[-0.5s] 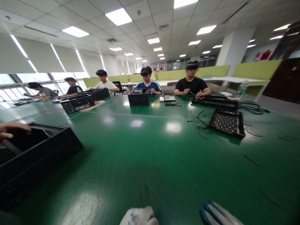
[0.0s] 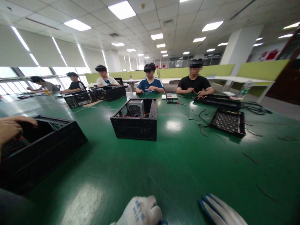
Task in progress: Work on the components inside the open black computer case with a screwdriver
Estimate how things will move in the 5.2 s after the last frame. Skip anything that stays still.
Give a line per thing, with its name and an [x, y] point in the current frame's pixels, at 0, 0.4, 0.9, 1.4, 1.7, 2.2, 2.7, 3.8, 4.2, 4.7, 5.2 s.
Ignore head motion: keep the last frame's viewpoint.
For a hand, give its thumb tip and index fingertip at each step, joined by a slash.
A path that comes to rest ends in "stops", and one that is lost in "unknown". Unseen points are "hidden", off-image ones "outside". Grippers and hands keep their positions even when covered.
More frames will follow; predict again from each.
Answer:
black computer case with dark motherboard: [135, 119] [135, 119] [133, 121] [136, 127] [143, 149] [161, 202] outside outside stops
dark blue CPU cooler fan: hidden hidden hidden hidden [129, 140] [129, 140] [129, 140] [176, 165] [173, 165] [173, 169] [172, 169]
left hand: outside/[154, 219] outside outside [160, 212]/[153, 211] outside outside unknown

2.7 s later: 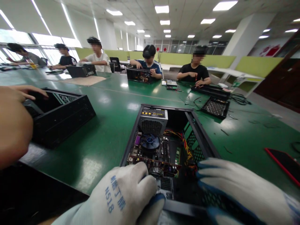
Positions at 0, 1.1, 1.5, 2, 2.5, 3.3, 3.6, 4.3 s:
black computer case with dark motherboard: [166, 159] [176, 165] stops
dark blue CPU cooler fan: [150, 142] [176, 129] [176, 130] [178, 132] stops
left hand: [158, 195]/[151, 196] [155, 150]/[158, 132] [155, 148]/[157, 142] [150, 151]/[153, 145] [151, 149]/[151, 143] [151, 147]/[155, 142] [152, 146]/[157, 140] [152, 149]/[156, 142]
right hand: [200, 194]/[191, 168] [178, 135]/[178, 134] [179, 134]/[178, 133] [179, 135]/[178, 133] stops

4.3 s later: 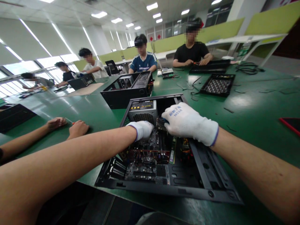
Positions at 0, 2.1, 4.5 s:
black computer case with dark motherboard: [162, 152] [58, 142] [52, 124]
black computer case with blue motherboard: [127, 89] [127, 89] [143, 144]
right hand: [165, 123]/[168, 123] [99, 119]/[107, 112] [169, 153]/[168, 142]

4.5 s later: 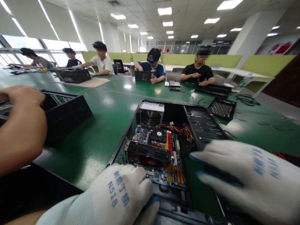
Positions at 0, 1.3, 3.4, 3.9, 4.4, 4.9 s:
black computer case with blue motherboard: [171, 159] [185, 163] [185, 163] [185, 163] [177, 163] [140, 151]
black CPU cooler fan: [159, 135] [178, 111] [176, 121] [176, 130] [171, 142] [171, 142]
left hand: [156, 197]/[144, 198] [159, 144]/[161, 139] unknown
right hand: [198, 175]/[190, 159] [169, 115]/[179, 107] [171, 128]/[176, 119] [170, 139]/[174, 129] unknown

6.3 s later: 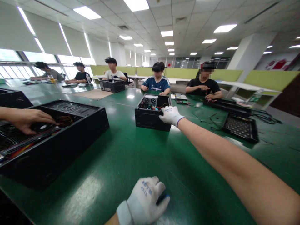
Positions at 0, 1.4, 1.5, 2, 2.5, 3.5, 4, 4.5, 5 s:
black computer case with green motherboard and red card: [154, 112] outside outside stops
CPU cooler fan with turquoise blades: hidden [194, 206] [194, 206] [185, 196] [184, 194] [202, 194] [214, 196] [205, 171] [226, 182]

